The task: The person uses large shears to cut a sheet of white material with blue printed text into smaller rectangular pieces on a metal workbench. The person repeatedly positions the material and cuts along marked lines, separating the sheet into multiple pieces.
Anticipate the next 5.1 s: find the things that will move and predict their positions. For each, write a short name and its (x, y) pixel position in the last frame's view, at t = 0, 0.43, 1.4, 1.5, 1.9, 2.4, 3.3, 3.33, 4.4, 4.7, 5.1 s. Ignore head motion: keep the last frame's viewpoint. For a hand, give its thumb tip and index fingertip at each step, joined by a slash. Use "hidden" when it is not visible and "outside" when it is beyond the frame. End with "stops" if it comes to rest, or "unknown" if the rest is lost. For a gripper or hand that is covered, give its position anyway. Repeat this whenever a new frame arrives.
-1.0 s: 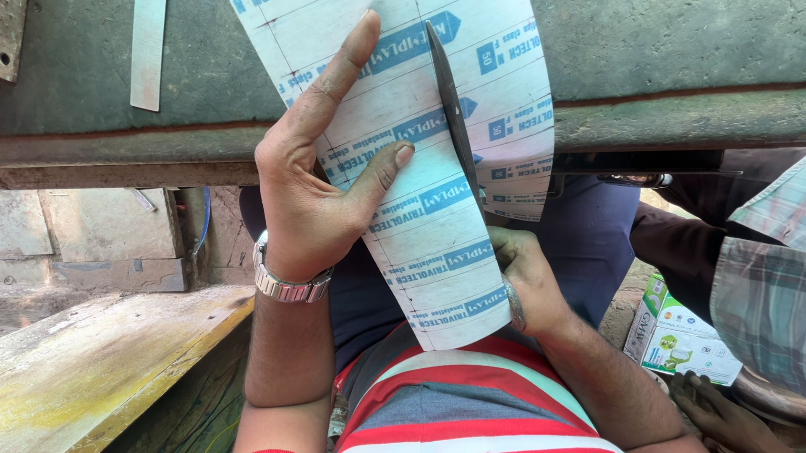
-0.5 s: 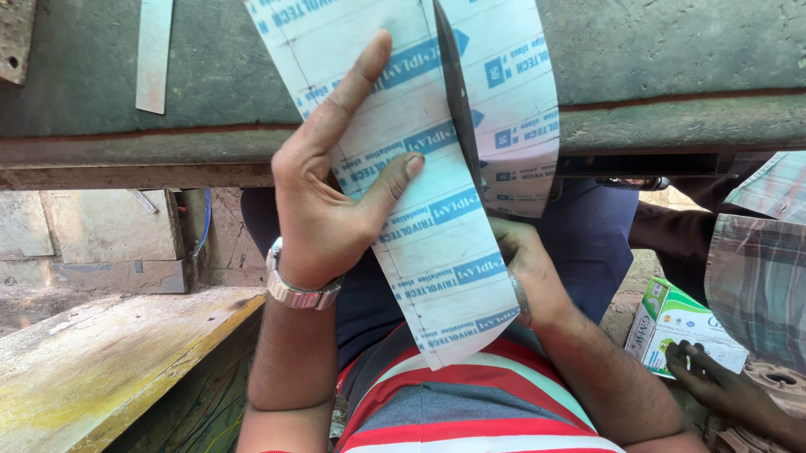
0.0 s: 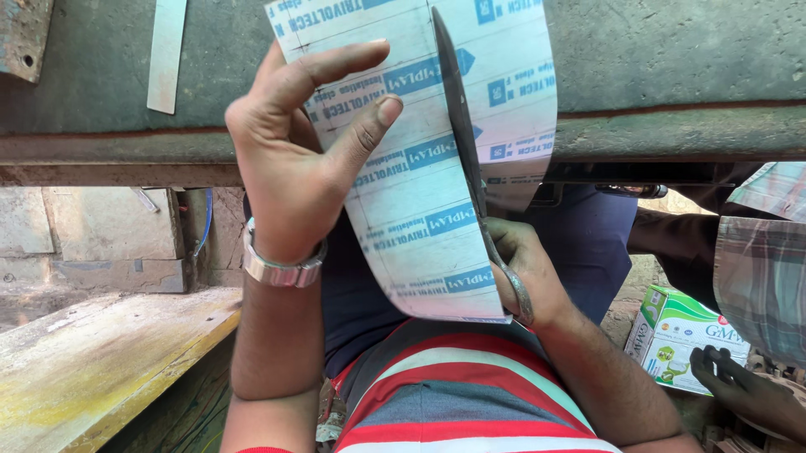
white sheet with blue printed text: (435, 156) (443, 165) (444, 168) (443, 168) (443, 169) (442, 169) (443, 170) (442, 170) (444, 184) stops
left hand: (398, 110)/(374, 63) (411, 131)/(391, 68) (408, 131)/(368, 40) (408, 131)/(369, 42) (409, 130)/(368, 43) (409, 129)/(371, 43) (404, 129)/(369, 45) (405, 129)/(369, 45) (418, 150)/(383, 64) stops
right hand: (459, 264)/(451, 245) (461, 265)/(452, 243) (459, 263)/(443, 244) (459, 263)/(443, 244) (459, 263)/(444, 242) (458, 264)/(445, 241) (457, 265)/(443, 244) (457, 265)/(443, 243) (447, 257)/(434, 234) stops

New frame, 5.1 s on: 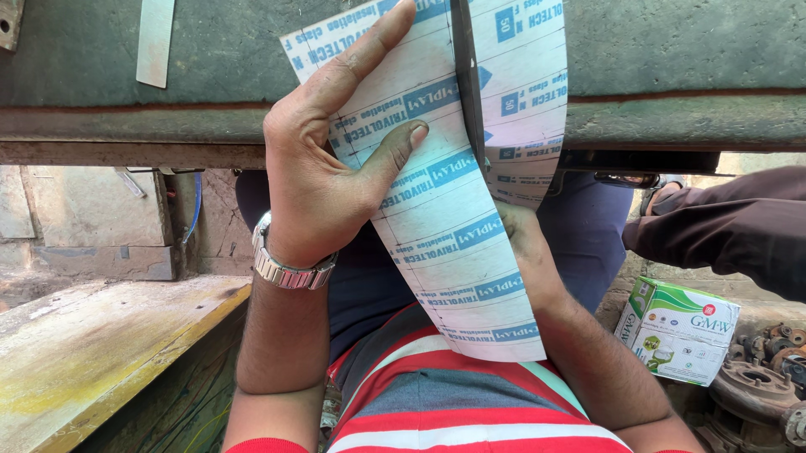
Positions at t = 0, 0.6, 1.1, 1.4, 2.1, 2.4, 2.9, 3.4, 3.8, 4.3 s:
large metal shears: (475, 130) (476, 130) (476, 128) (476, 125) (477, 123) (478, 123) (480, 109) (481, 108) (479, 108) hidden
right hand: (449, 244)/(434, 221) (449, 247)/(438, 228) (447, 250)/(440, 215) (447, 238)/(434, 214) (448, 244)/(438, 221) (451, 241)/(442, 222) (441, 224)/(432, 204) (450, 224)/(437, 211) (447, 227)/(434, 211) unknown

